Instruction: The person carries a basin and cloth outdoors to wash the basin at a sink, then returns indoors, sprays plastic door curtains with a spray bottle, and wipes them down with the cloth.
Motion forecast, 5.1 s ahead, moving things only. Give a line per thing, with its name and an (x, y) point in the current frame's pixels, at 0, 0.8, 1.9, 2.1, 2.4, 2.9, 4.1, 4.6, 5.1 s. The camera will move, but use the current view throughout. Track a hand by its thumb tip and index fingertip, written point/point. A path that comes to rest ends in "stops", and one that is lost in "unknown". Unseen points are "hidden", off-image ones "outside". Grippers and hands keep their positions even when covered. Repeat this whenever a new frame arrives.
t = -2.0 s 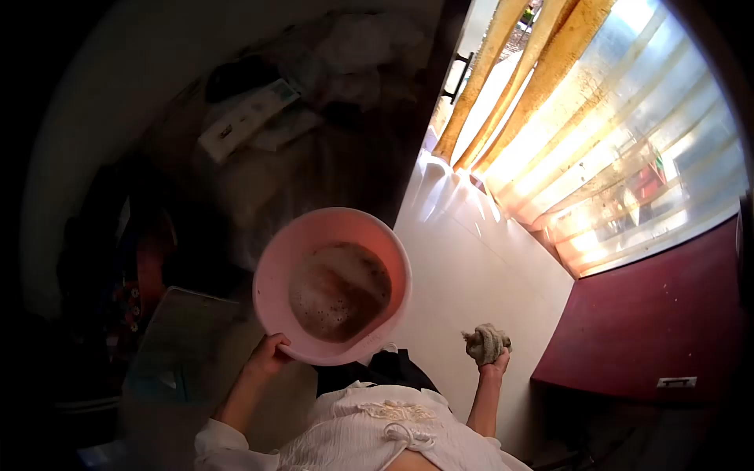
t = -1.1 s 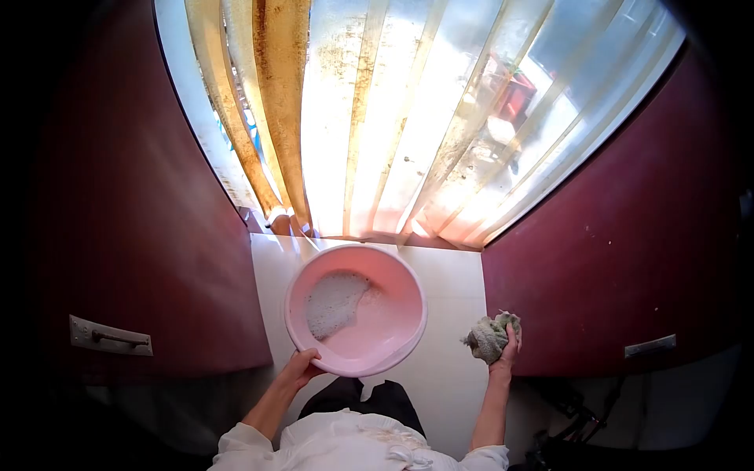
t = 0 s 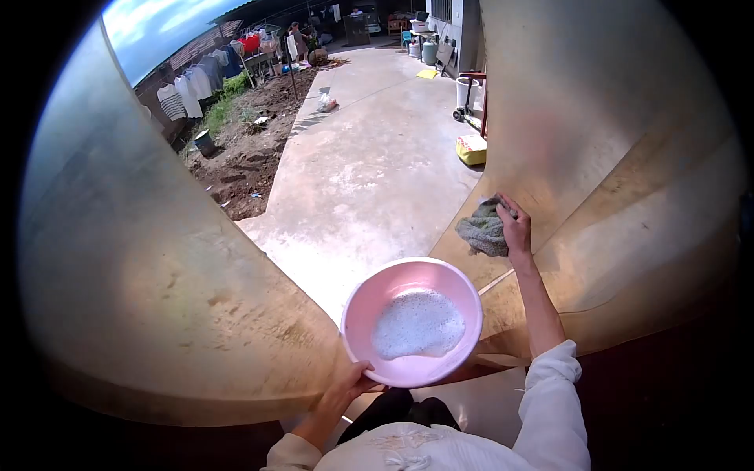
pink plastic basin: (411, 321) (270, 217) (293, 108) (291, 97) (293, 87) (307, 69) (331, 43) (330, 41) (338, 34)
grey-green cleaning cloth: (484, 228) (557, 196) (411, 88) (387, 78) (376, 67) (401, 77) (379, 49) (365, 34) (379, 35)
yellowed plastic strip door curtain: (542, 212) (512, 247) hidden hidden hidden hidden hidden hidden hidden
left hand: (370, 367)/(375, 359) (266, 244)/(266, 245) (295, 115)/(297, 119) (293, 103)/(294, 106) (294, 91)/(294, 94) (307, 72)/(307, 75) (329, 45)/(329, 47) (329, 42)/(328, 44) (336, 35)/(336, 37)
right hand: (498, 206)/(497, 191) (564, 189)/(569, 199) (415, 81)/(417, 85) (394, 72)/(394, 75) (381, 63)/(379, 65) (403, 72)/(405, 77) (382, 47)/(381, 49) (368, 33)/(367, 33) (378, 35)/(379, 36)

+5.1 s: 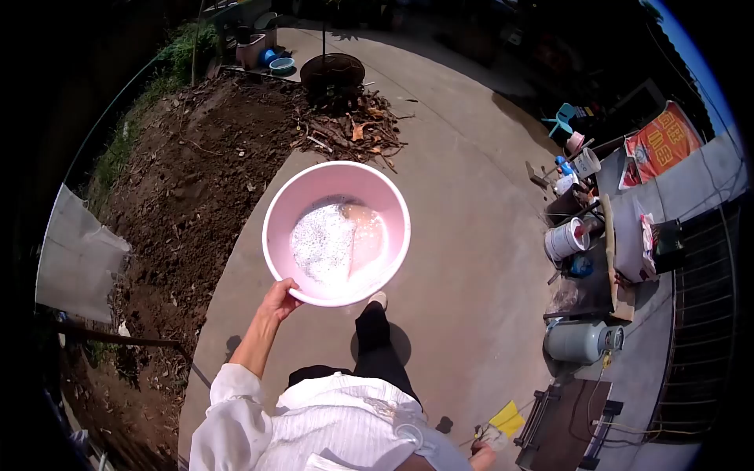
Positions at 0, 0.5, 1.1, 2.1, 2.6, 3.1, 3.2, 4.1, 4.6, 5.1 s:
pink plastic basin: (336, 233) (396, 105) (427, 56) (395, 9) outside outside outside outside outside outside
grey-green cleaning cloth: (491, 440) (533, 173) hidden hidden outside outside outside outside outside outside
left hand: (298, 287)/(302, 278) (375, 132)/(372, 134) (420, 72)/(418, 76) (403, 17)/(399, 20) (378, 1)/(372, 6) outside outside outside outside outside
right hand: (493, 431)/(495, 421) (544, 186)/(540, 179) (565, 176)/(562, 178) (499, 43)/(497, 43) outside outside outside outside outside outside

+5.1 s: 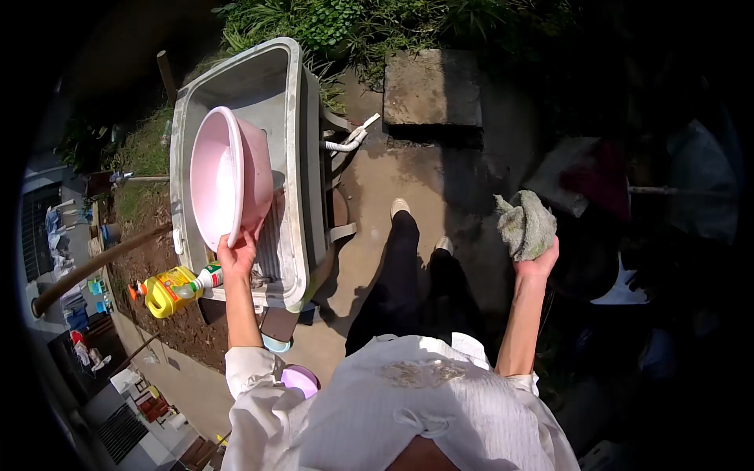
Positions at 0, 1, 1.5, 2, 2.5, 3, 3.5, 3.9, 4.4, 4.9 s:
pink plastic basin: (230, 179) (240, 231) (264, 233) (246, 234) stops
grey-green cleaning cloth: (525, 225) (434, 108) (499, 184) (488, 218) (470, 220) (454, 221) (447, 222) stops
left hand: (230, 233)/(238, 223) (271, 286)/(282, 272) (272, 326)/(288, 322) (386, 223)/(394, 228) (386, 232)/(392, 239) (389, 235)/(396, 241) (373, 216)/(376, 218) (321, 166)/(318, 173) (299, 166)/(294, 173) (298, 172)/(294, 171)
right hand: (553, 228)/(543, 211) (451, 92)/(434, 91) (513, 177)/(505, 175) (503, 213)/(495, 213) (486, 216)/(478, 217) (470, 217)/(460, 217) (463, 216)/(454, 218) (465, 214)/(456, 216) (463, 210)/(455, 211) (460, 208)/(453, 213)

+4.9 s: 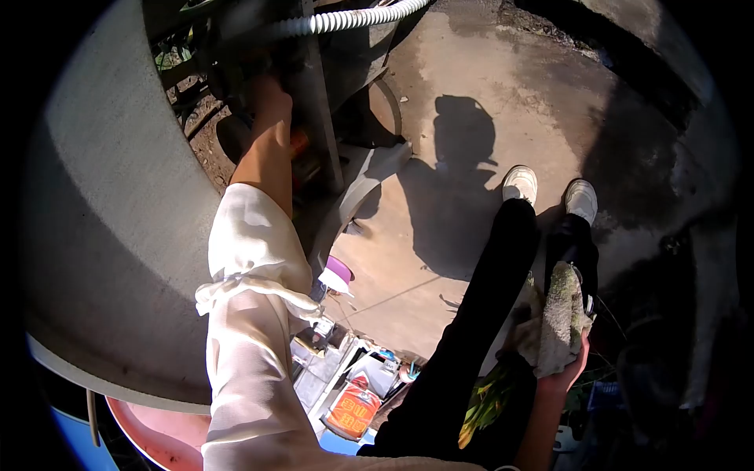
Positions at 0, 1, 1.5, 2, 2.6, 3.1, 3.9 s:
grey-green cleaning cloth: (556, 320) (566, 318) (570, 320) (570, 327) (570, 468) hidden outside
white tub with blue label: hidden (262, 115) (258, 113) (270, 105) outside hidden hidden
round dusty tub lid: hidden hidden hidden (236, 115) outside hidden (112, 442)
left hand: (273, 83)/(267, 78) (246, 106)/(226, 118) (242, 100)/(223, 117) (265, 98)/(222, 133) outside unknown
right hand: (586, 334)/(573, 314) (593, 334)/(581, 316) (599, 333)/(585, 314) (598, 338)/(584, 317) outside/(607, 440) unknown

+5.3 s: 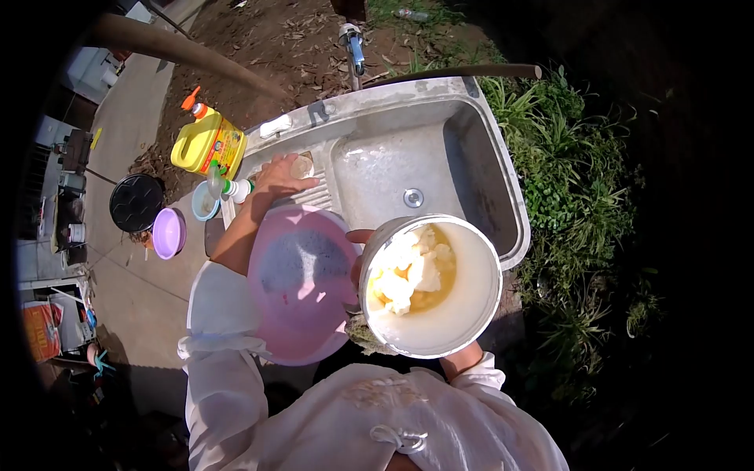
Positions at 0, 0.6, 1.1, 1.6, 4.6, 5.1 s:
grey-green cleaning cloth: (364, 334) (403, 283) (423, 255) (420, 251) hidden (408, 301)
white tub with blue label: (430, 285) (405, 267) (379, 207) (370, 207) hidden (386, 253)
round dusty tub lid: (298, 168) (289, 198) hidden hidden (289, 199) (289, 199)
left hand: (314, 182)/(292, 155) (277, 208)/(272, 194) (321, 348)/(290, 315) (338, 351)/(294, 317) (332, 303)/(332, 296) (332, 291)/(333, 281)
right hand: (419, 238)/(366, 228) (441, 230)/(409, 212) (424, 192)/(392, 179) (422, 203)/(387, 184) unknown

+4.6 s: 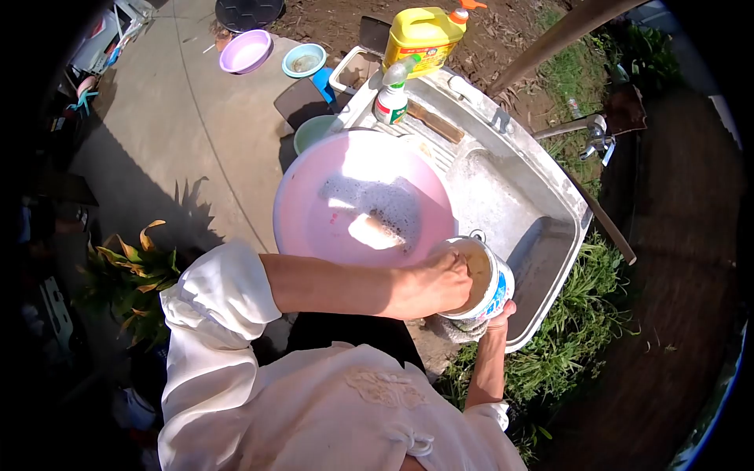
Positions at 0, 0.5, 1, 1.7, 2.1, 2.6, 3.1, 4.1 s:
grey-green cleaning cloth: hidden (453, 324) (460, 325) (463, 334) (466, 338) (463, 337) (458, 344) (453, 350)
white tub with blue label: hidden (472, 276) (490, 281) (499, 296) (501, 301) (497, 300) (493, 307) (491, 314)
left hand: (433, 286)/(436, 279) (432, 273)/(440, 266) (374, 202)/(376, 200) (388, 226)/(383, 193) (401, 221)/(402, 193) (403, 241)/(415, 231) (386, 243)/(394, 237) (396, 228)/(404, 218)

